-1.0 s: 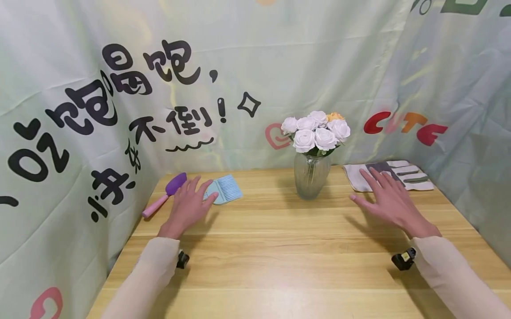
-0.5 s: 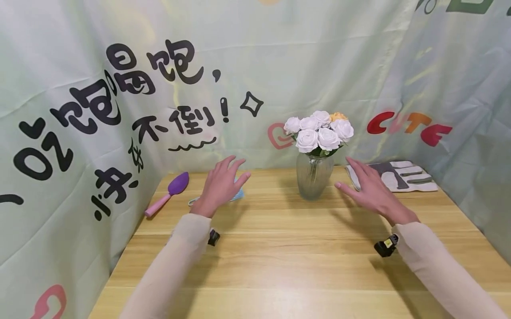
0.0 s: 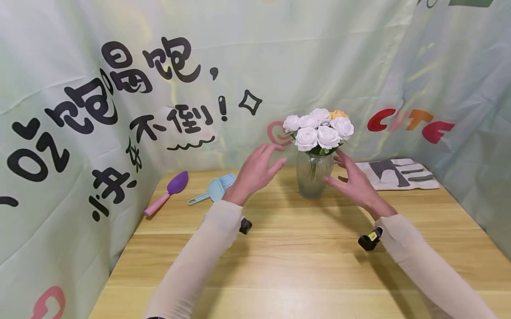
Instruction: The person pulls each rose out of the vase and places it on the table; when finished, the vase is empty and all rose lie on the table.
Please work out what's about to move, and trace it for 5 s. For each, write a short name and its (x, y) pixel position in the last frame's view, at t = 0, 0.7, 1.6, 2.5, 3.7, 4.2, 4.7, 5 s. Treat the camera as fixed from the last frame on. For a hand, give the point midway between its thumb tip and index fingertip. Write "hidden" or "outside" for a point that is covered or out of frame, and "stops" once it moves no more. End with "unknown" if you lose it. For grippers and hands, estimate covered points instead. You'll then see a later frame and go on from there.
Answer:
white rose: (307, 138) (307, 138) (302, 126) (285, 92) (167, 133) (167, 183) (165, 210) (165, 212)
left hand: (289, 155) (311, 149) (307, 134) (299, 109) (182, 151) (173, 199) (168, 226) (170, 228)

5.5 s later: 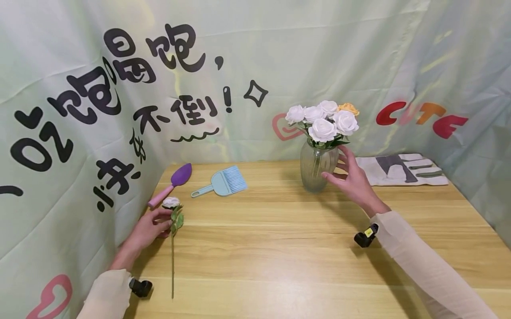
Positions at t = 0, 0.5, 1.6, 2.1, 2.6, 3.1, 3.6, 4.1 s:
white rose: (295, 114) (295, 114) (295, 114) (295, 114) (299, 110) (294, 113) (274, 90) (226, 59)
left hand: (175, 220) (172, 220) (249, 151) (301, 135) (312, 133) (311, 131) (298, 104) (255, 73)

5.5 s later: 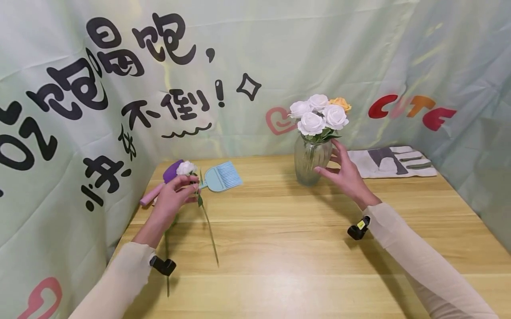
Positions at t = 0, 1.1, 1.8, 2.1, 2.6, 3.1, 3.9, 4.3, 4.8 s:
white rose: (186, 169) (201, 198) stops
white rose: (311, 123) (311, 123) (311, 123) (311, 123) (311, 123) (311, 123) (316, 119) (309, 110) (301, 92)
left hand: (201, 183) (210, 213) (206, 211) (203, 198) (230, 167) (281, 146) (322, 137) (319, 126) (314, 111)

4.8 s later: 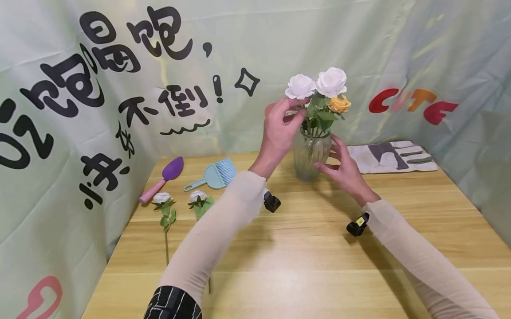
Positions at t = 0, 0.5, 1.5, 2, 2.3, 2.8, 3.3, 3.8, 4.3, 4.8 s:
white rose: (300, 87) (304, 102) (302, 102) (301, 105) (298, 102) (296, 104) (311, 114) (296, 91) (287, 74) (301, 79)
left hand: (313, 106) (314, 119) (312, 111) (316, 116) (316, 113) (317, 113) (318, 121) (306, 104) (302, 93) (305, 97)

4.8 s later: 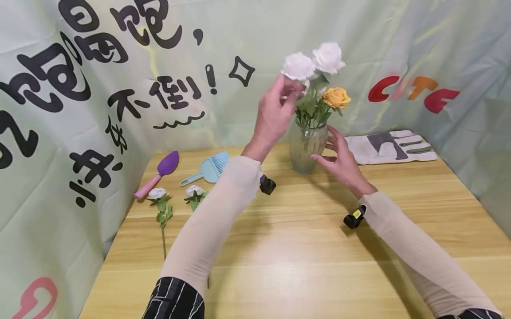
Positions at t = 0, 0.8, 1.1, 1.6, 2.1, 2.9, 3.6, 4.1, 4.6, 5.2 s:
white rose: (293, 92) (293, 92) (293, 92) (295, 89) (284, 73) (266, 56) (193, 26) (202, 108) (221, 163) (228, 182)
white rose: (298, 67) (304, 98) (303, 103) stops
left hand: (302, 87) (304, 116) (298, 109) (305, 109) (297, 93) (284, 75) (219, 52) (218, 127) (231, 177) (237, 194)

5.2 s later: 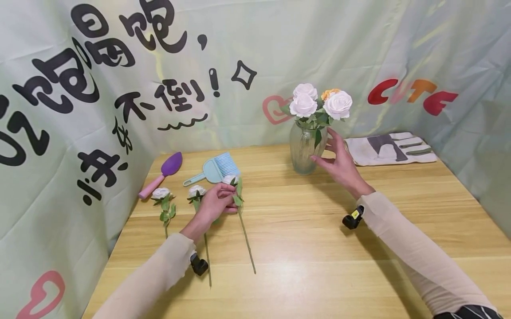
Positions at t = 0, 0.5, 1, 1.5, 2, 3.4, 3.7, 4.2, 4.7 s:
white rose: (303, 105) (303, 105) (303, 105) (303, 105) (303, 105) (274, 69) (245, 40) (224, 57) (245, 126)
left hand: (239, 194) (239, 199) (233, 196) (237, 169) (285, 132) (289, 86) (266, 62) (245, 79) (260, 144)

